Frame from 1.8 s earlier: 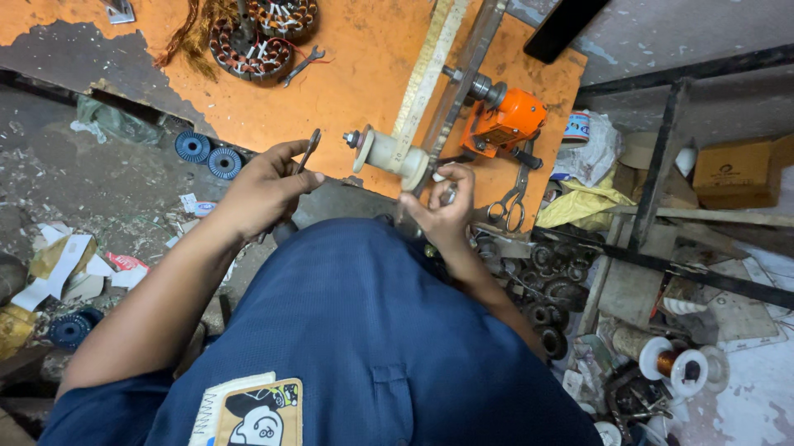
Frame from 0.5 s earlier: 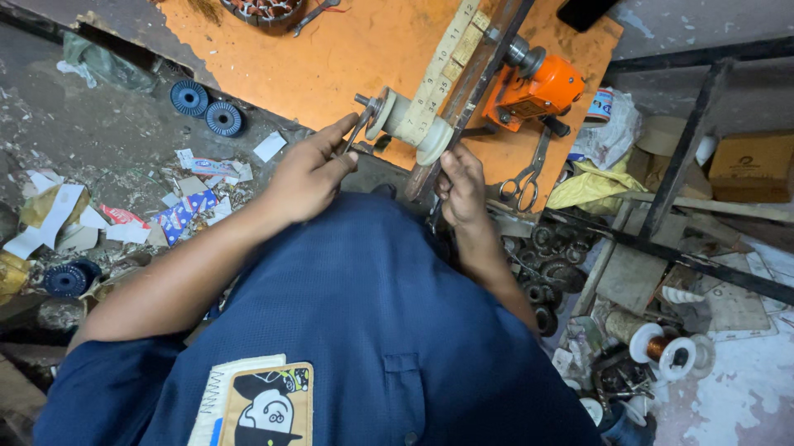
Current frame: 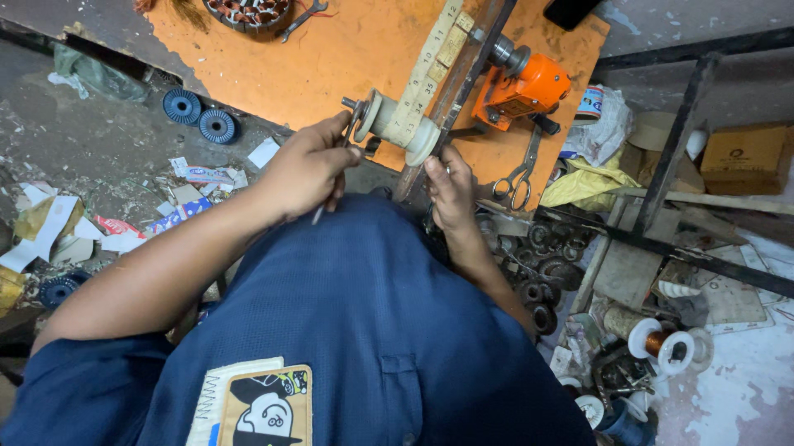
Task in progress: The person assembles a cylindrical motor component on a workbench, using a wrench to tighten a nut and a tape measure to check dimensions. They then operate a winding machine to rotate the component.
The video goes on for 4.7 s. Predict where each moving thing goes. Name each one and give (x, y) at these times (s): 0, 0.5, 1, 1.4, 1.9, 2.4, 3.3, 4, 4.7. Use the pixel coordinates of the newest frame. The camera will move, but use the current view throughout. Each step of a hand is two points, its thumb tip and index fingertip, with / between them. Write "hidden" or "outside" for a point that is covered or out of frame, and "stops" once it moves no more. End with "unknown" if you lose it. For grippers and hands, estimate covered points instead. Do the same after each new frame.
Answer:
shiny silver wrench: (450, 203) (482, 187) (458, 163) (462, 159) (470, 164) (474, 121) (470, 165) (483, 126) (470, 160)
left hand: (359, 155)/(367, 123) (359, 154)/(358, 112) (363, 157)/(361, 120) (361, 158)/(364, 122) (362, 164)/(361, 119) (360, 163)/(366, 128) (355, 170)/(354, 136) stops
right hand: (431, 162)/(422, 151) (509, 271)/(499, 236) (476, 211)/(474, 200) (483, 183)/(482, 180) (494, 181)/(498, 166) (556, 20)/(576, 3) (516, 153)/(530, 150) (572, 58)/(575, 53) (494, 169)/(497, 158)

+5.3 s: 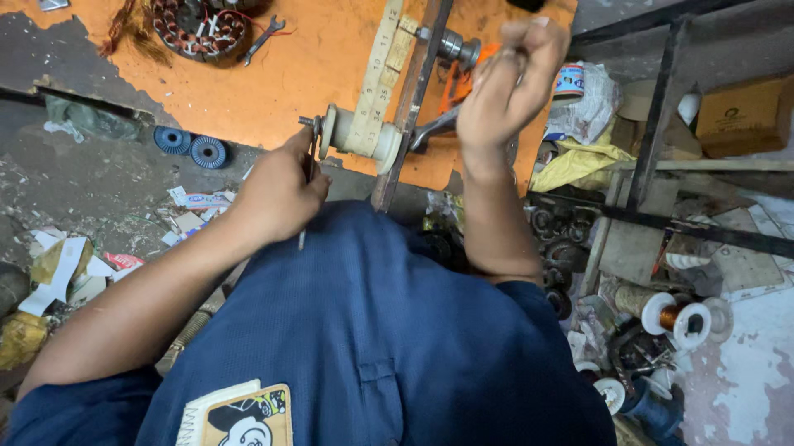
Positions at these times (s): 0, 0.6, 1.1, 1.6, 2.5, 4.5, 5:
dark steel wrench: (309, 178) (313, 180) (314, 183) (281, 153) (261, 98) stops
shiny silver wrench: (443, 121) (426, 161) (425, 124) (371, 103) (302, 75) stops
yellowish tape measure: (378, 74) (378, 74) (378, 74) (378, 74) (378, 74) (391, 25) (87, 163)
left hand: (326, 180)/(315, 148) (322, 181)/(313, 148) (321, 186)/(312, 143) (288, 167)/(295, 140) (348, 169)/(346, 141) (399, 100)/(385, 94) outside
right hand: (507, 57)/(505, 38) (451, 167)/(441, 163) (477, 50)/(457, 17) (484, 143)/(475, 135) (372, 119)/(354, 107) (402, 70)/outside (291, 216)/(288, 218)

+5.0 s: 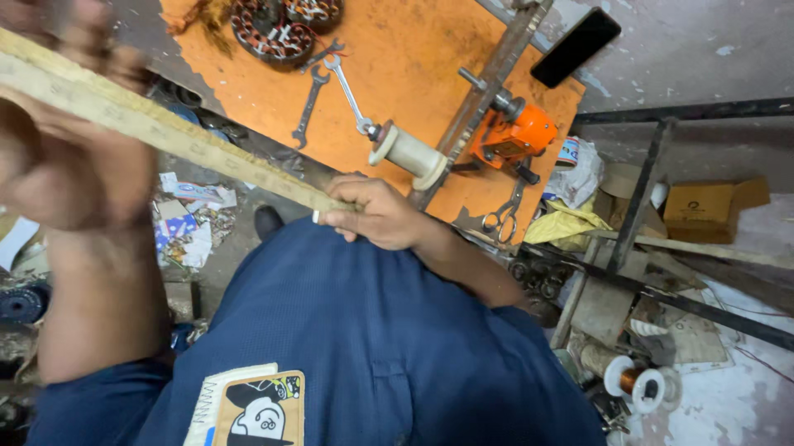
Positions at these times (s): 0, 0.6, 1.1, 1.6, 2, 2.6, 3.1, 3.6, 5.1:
yellowish tape measure: (174, 134) (272, 63) (227, 30) outside stops
cream plastic spool: (408, 155) (408, 155) (408, 155) (408, 155) (408, 155) (408, 155) (400, 164) (439, 82) (412, 161)
rusty metal winder bar: (484, 94) (484, 94) (484, 94) (484, 94) (484, 94) (484, 94) (476, 123) (494, 133) (478, 102)
left hand: (55, 83)/(54, 31) (267, 94)/(270, 75) (255, 46)/(249, 15) (307, 192)/(313, 175) (371, 222)/(375, 211) (162, 75)/(162, 68) (392, 170)/(392, 130) (374, 112)/(379, 93) (369, 143)/(364, 139)
right hand: (329, 221)/(322, 222) (469, 169)/(488, 161) (436, 193)/(439, 184) (437, 286)/(437, 285) (421, 240)/(424, 233) (471, 249)/(477, 242) (498, 210)/(499, 211) (439, 238)/(443, 235) (422, 208)/(427, 197)

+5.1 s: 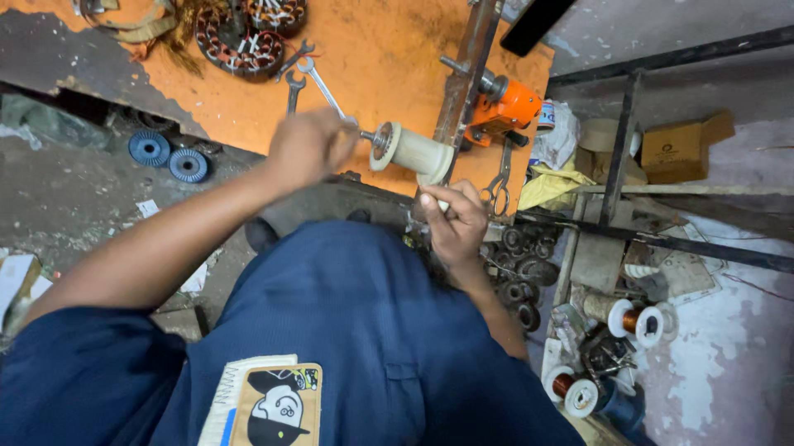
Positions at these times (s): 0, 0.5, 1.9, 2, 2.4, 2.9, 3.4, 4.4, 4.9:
cream plastic spool: (413, 152) (413, 152) (413, 152) (413, 152) (413, 152) (413, 152) (413, 152) (397, 148) (425, 91)
left hand: (361, 142)/(355, 139) (348, 142)/(347, 132) (345, 152)/(351, 145) (347, 155)/(349, 144) (354, 142)/(355, 132) (371, 124)/(372, 127) (338, 158)/(342, 120) (365, 134)/(375, 138) (374, 137)/(383, 149)
right hand: (423, 197)/(426, 185) (415, 202)/(417, 193) (417, 205)/(415, 194) (418, 207)/(416, 195) (428, 206)/(427, 195) (440, 226)/(441, 213) (405, 257)/(401, 246) (486, 139)/(508, 116) (481, 122)/(501, 121)

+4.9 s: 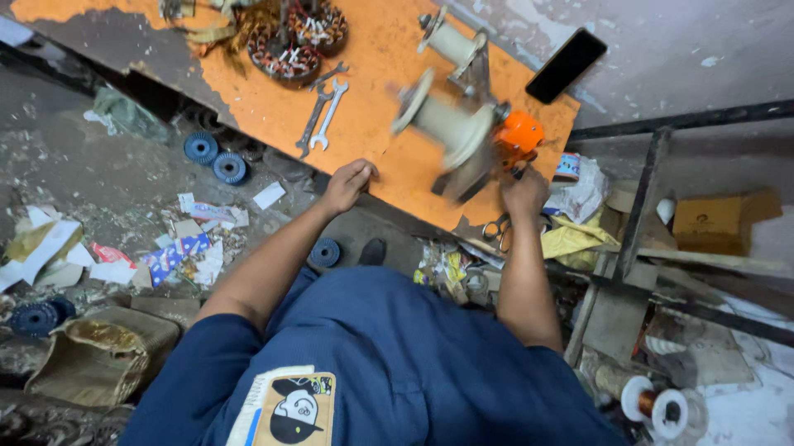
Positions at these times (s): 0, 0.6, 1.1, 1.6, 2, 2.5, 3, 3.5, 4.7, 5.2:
cream plastic spool: (443, 121) (461, 99) (452, 132) (535, 45) (521, 41) hidden hidden hidden hidden (411, 165)
rusty metal winder bar: (478, 118) (488, 151) hidden hidden hidden hidden hidden hidden hidden (474, 100)
orange crank handle: (519, 167) (517, 187) (534, 193) (574, 148) (549, 136) (518, 188) (572, 145) (520, 163) (516, 184) (563, 129)
right hand: (496, 158)/(516, 160) (495, 193)/(511, 189) (537, 212)/(553, 209) (598, 137)/(604, 141) (536, 119)/(547, 123) (501, 199)/(512, 195) (587, 130)/(599, 137) (498, 159)/(518, 158) (500, 195)/(513, 197) (570, 118)/(584, 110)

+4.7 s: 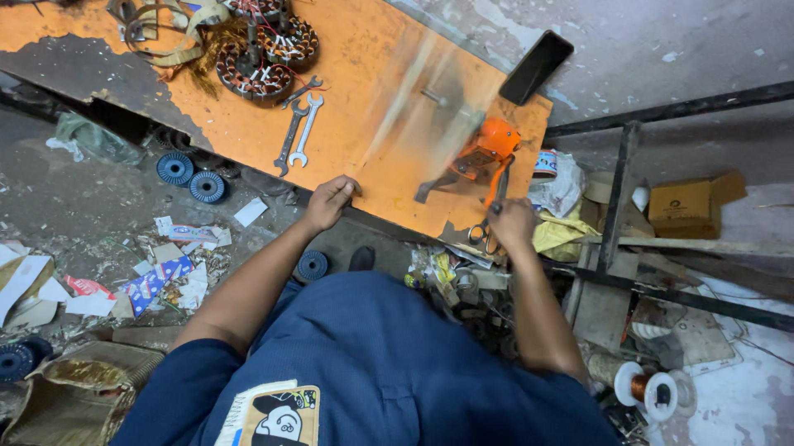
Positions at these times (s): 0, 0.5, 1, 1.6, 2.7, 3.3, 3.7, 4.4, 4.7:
orange crank handle: (496, 186) (537, 130) (500, 190) (511, 156) (498, 187) (505, 158) (526, 175) (508, 184) (539, 130)
right hand: (482, 198)/(495, 199) (543, 119)/(555, 111) (484, 209)/(501, 207) (494, 140)/(504, 140) (479, 206)/(496, 204) (481, 141)/(496, 143) (524, 176)/(548, 175) (503, 203)/(514, 193) (541, 111)/(556, 116)

